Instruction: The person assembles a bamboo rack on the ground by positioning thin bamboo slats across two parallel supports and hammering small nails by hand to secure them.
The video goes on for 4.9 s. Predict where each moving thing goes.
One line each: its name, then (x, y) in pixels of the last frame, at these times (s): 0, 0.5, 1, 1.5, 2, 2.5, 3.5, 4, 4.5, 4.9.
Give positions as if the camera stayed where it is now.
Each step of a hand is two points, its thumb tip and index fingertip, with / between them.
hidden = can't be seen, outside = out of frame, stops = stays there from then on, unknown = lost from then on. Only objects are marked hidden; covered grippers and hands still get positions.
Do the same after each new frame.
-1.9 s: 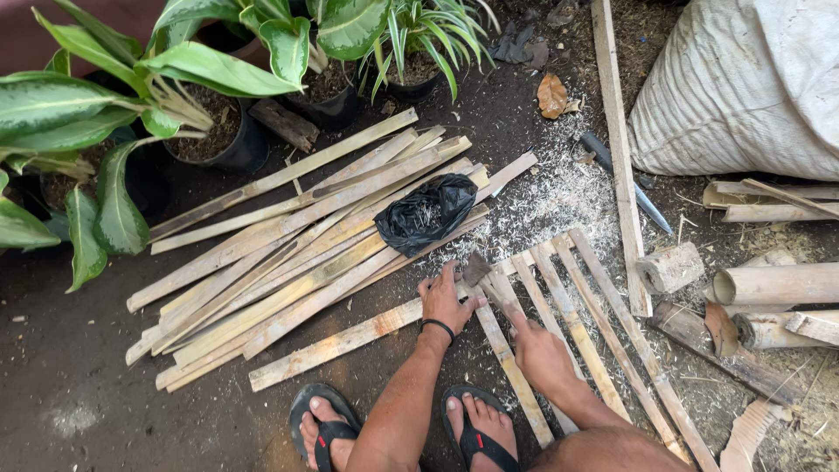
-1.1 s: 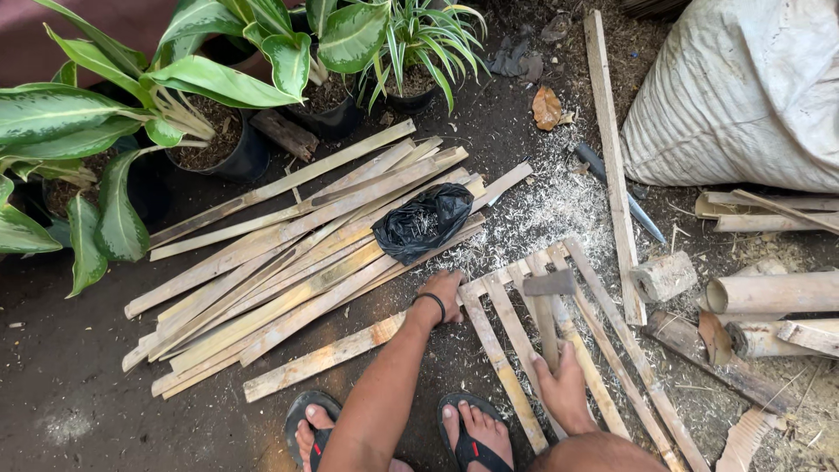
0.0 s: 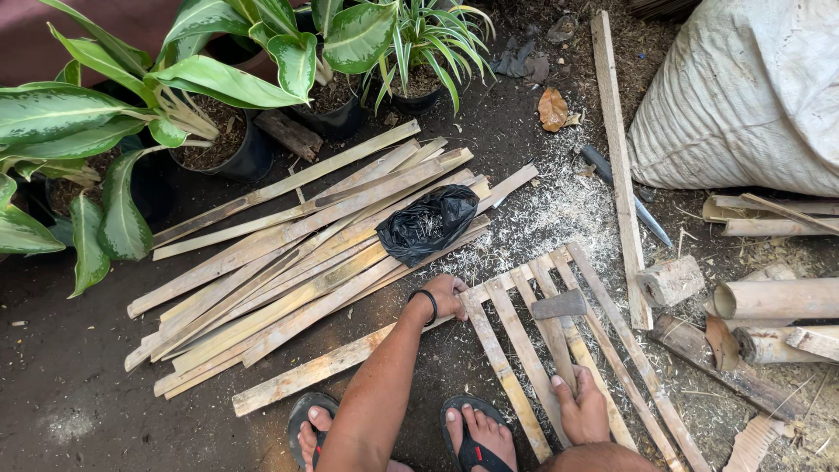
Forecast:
wooden-handled hammer: (558, 338) (563, 332) (553, 330) (550, 329) (556, 321) (791, 377) (776, 427) stops
slatted bamboo rack: (579, 350) (589, 346) (586, 342) (586, 342) (586, 342) (586, 342) (644, 400) (627, 393) (627, 388) (621, 387)
short pale wooden block: (671, 282) (671, 282) (671, 282) (671, 282) (671, 282) (671, 282) (738, 305) (514, 370) (482, 348) (497, 304)
left hand: (464, 319)/(468, 298) (463, 298)/(464, 280) (436, 257)/(440, 253) (423, 227)/(424, 220) (441, 224)/(428, 222) (483, 270)/(464, 269) (471, 300)/(456, 315) (455, 334)/(456, 306) stops
right hand: (556, 377)/(562, 371) (563, 371)/(568, 363) (552, 365)/(569, 356) (547, 363)/(568, 354) (553, 357)/(578, 353) (760, 413)/(779, 436) (697, 304)/(728, 287) (520, 424)/(523, 389) (475, 395)/(485, 370) (485, 358)/(492, 347)

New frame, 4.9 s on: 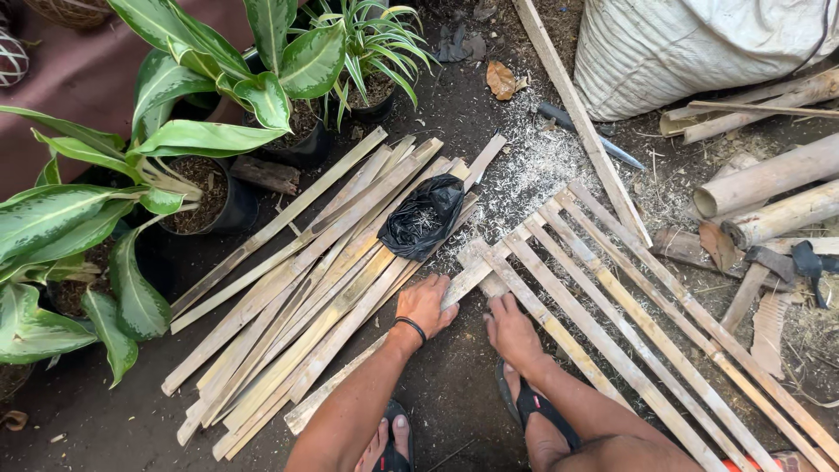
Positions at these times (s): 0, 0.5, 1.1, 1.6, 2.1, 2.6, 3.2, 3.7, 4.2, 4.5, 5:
slatted bamboo rack: (612, 300) (610, 298) (606, 292) (606, 292) (600, 288) (602, 288) (612, 285) (624, 280) stops
wide pale bamboo slat: (307, 257) (307, 257) (307, 257) (307, 257) (307, 257) (298, 264) (295, 259) (385, 85) (506, 186) (542, 267) (552, 374)
left hand: (454, 307)/(446, 284) (462, 303)/(438, 287) (402, 218)/(412, 210) (406, 230)/(407, 229) (335, 223)/(334, 215) (330, 240)/(328, 227) (324, 250)/(316, 235) (341, 214)/(321, 183) (482, 130)/(481, 100) (470, 241)/(461, 229) (401, 301)/(395, 289)
right hand: (488, 320)/(492, 308) (508, 370)/(504, 353) (742, 306)/(751, 310) (701, 291)/(765, 288) (574, 360)/(584, 338) (588, 358)/(588, 331) (591, 350)/(594, 324) (574, 328)/(577, 302) (531, 314)/(570, 225) (578, 342)/(580, 319) (576, 428)/(593, 395)

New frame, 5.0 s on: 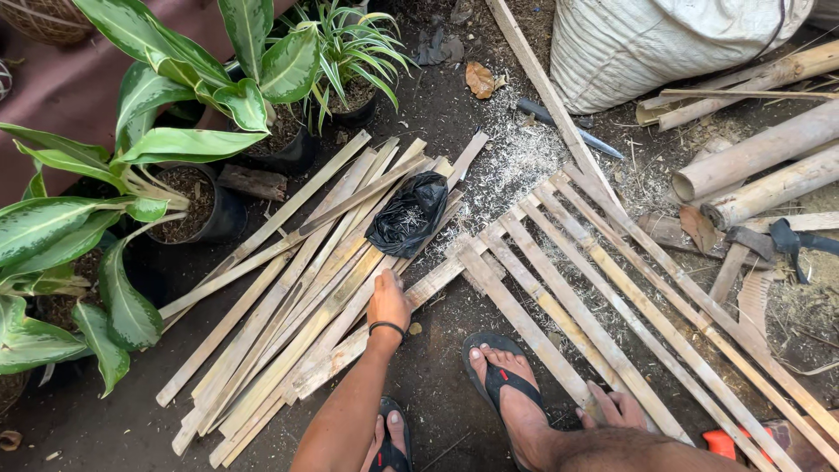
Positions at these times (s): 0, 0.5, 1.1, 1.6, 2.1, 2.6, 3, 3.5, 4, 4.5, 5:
wooden-handled hammer: (733, 264) (733, 264) (733, 264) (733, 264) (733, 264) (733, 264) (733, 264) (733, 264) (733, 264) (742, 254) (761, 253)
wide pale bamboo slat: (557, 363) (556, 350) (561, 354) (562, 352) (562, 352) (561, 353) (563, 353) (562, 353) (564, 355) (566, 358) (572, 354)
left hand: (401, 291)/(395, 280) (446, 262)/(447, 248) (462, 257)/(462, 247) (461, 255)/(460, 249) (460, 254)/(458, 251) (460, 255)/(459, 250) (460, 256)/(459, 251) (459, 256)/(457, 252) (461, 245)/(458, 240) (469, 258)/(466, 249) (471, 247)/(471, 238)
right hand: (579, 410)/(595, 377) (584, 407)/(593, 374) (585, 409)/(595, 374) (586, 411)/(593, 374) (583, 407)/(595, 368) (581, 408)/(590, 370) (583, 410)/(591, 370) (549, 370)/(549, 335) (682, 292)/(698, 284) (709, 269)/(741, 257) (733, 269)/(771, 257)

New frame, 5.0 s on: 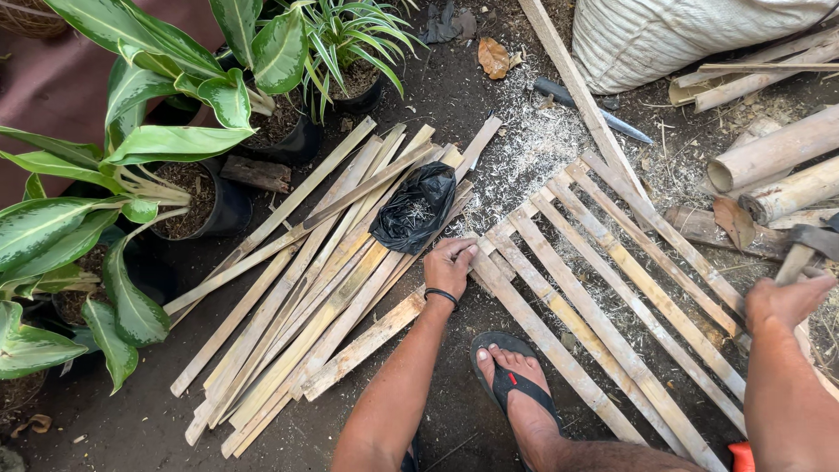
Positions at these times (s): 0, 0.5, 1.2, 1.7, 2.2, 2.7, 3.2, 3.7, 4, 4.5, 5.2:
wooden-handled hammer: (797, 261) (719, 264) (581, 269) (500, 273) (495, 265) (505, 277) (528, 291) (527, 291) (497, 270) (524, 264) (508, 259)
left hand: (472, 249)/(473, 239) (476, 249)/(475, 241) (473, 254)/(469, 237) (469, 255)/(465, 233) (467, 257)/(460, 232) (469, 257)/(460, 233) (473, 268)/(453, 229) (471, 265)/(451, 232) (470, 265)/(451, 232) (470, 265)/(453, 236) (470, 272)/(455, 240)
right hand: (764, 277)/(809, 266) (799, 281)/(835, 268) (603, 293)/(582, 276) (517, 310)/(514, 283) (517, 307)/(515, 276) (515, 309)/(518, 284) (539, 329)/(543, 301) (521, 310)/(534, 302) (520, 311)/(516, 287) (533, 304)/(540, 282) (527, 305)/(521, 275)

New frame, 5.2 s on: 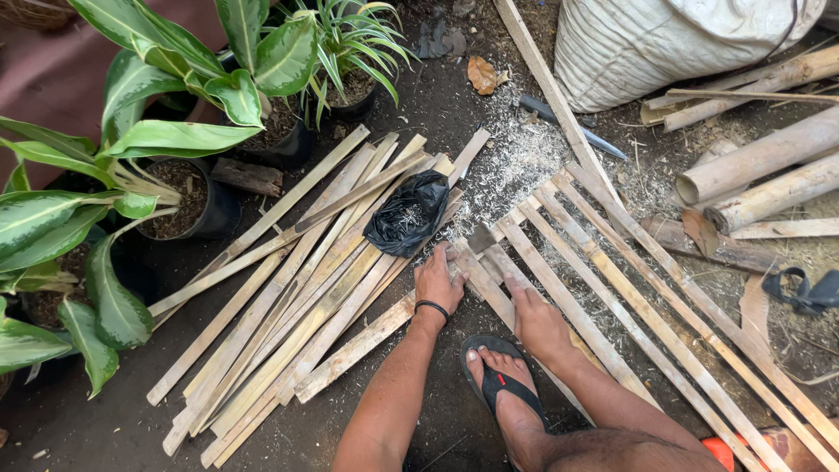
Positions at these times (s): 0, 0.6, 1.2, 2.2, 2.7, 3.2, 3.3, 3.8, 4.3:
wooden-handled hammer: (501, 262) (498, 286) (491, 263) (567, 286) (632, 297) (675, 261) (666, 250) (597, 196) (664, 251)
slatted bamboo rack: (617, 275) (617, 275) (617, 275) (616, 275) (615, 281) (656, 238) (649, 228) (625, 172) (637, 252)
wide pale bamboo slat: (557, 374) (557, 372) (556, 371) (559, 369) (557, 366) (577, 341) (567, 332) (531, 299) (599, 330)
left hand: (464, 276)/(449, 246) (464, 275)/(445, 245) (463, 274)/(442, 242) (463, 282)/(445, 252) (431, 306)/(419, 289) (439, 265)/(427, 248) (429, 256)/(415, 240) (334, 220)/(311, 196) (464, 286)/(448, 263)
right hand: (518, 307)/(512, 279) (520, 322)/(511, 296) (512, 306)/(502, 278) (570, 317)/(582, 319) (632, 327)/(655, 335) (669, 292)/(697, 298) (657, 281)/(684, 286) (617, 229)/(640, 209) (662, 279)/(691, 282)

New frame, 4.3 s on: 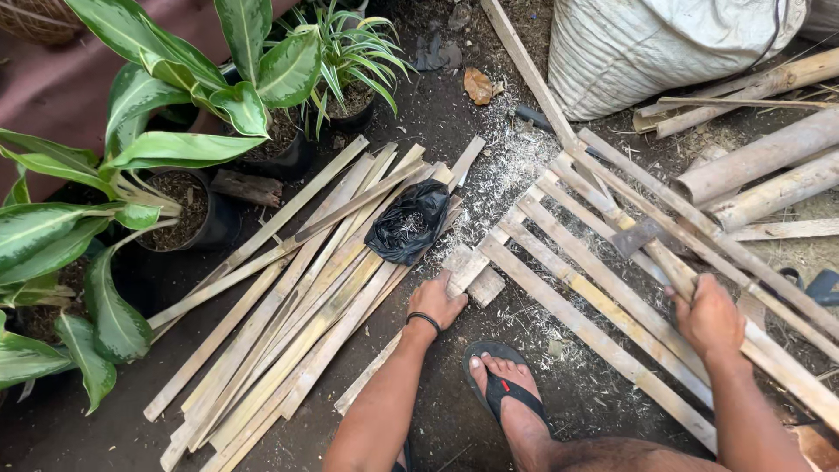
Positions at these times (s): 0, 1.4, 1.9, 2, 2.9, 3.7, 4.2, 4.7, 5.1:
wooden-handled hammer: (663, 261) (543, 354) (533, 355) (533, 353) (546, 362) stops
bamboo slat with dark streak: (288, 244) (293, 247) (291, 253) (286, 235) (529, 227) (601, 375) stops
left hand: (465, 298)/(449, 275) (325, 239)/(328, 220) (330, 248)/(325, 229) (316, 230)/(319, 214) (524, 212)/(514, 201) (477, 281)/(453, 250) stops
right hand: (664, 289)/(693, 292) (558, 391)/(571, 372) (546, 391)/(556, 364) (545, 392)/(556, 370) (621, 321)/(646, 279) (595, 394)/(599, 364) (601, 401)/(603, 371) stops

